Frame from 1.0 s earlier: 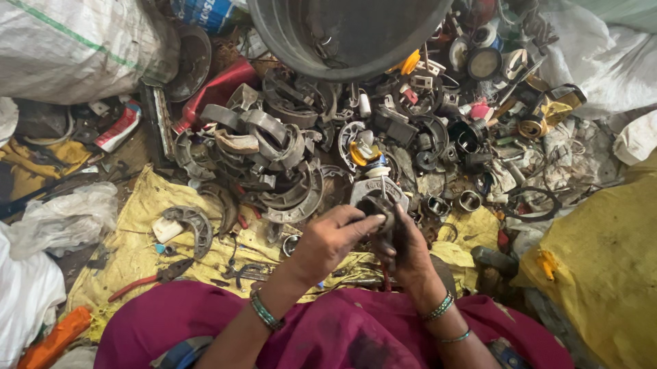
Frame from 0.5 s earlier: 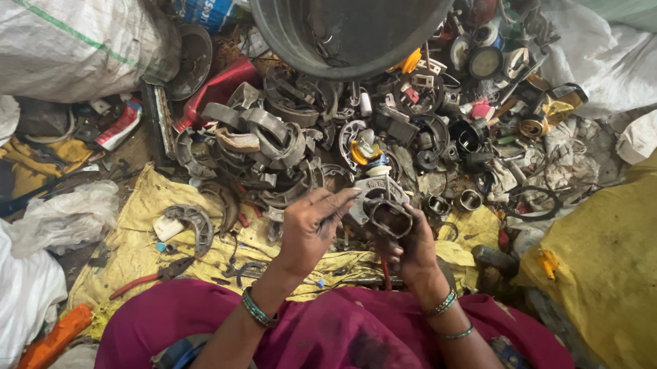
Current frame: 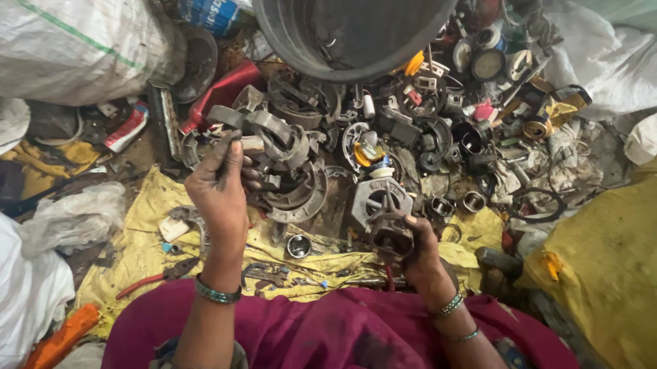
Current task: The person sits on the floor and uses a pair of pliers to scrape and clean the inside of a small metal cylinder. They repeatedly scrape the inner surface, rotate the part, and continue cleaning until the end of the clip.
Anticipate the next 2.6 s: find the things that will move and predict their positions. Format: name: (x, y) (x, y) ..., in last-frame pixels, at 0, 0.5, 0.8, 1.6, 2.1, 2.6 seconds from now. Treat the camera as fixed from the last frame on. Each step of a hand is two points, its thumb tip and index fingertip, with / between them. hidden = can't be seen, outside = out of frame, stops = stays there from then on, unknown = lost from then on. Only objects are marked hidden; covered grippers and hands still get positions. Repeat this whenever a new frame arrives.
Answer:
small metal cylinder (piston): (392, 240) (400, 211) (387, 201) (373, 223) (375, 228) (366, 219)
left hand: (245, 148)/(244, 136) (341, 180)/(339, 175) (367, 185)/(356, 116) (384, 252)/(381, 206) (382, 254)/(384, 207) (379, 246)/(364, 200)
right hand: (411, 216)/(378, 213) (422, 202)/(403, 210) (403, 205)/(389, 208) (391, 235)/(382, 205) (400, 213)/(381, 220) (396, 216)/(377, 234)

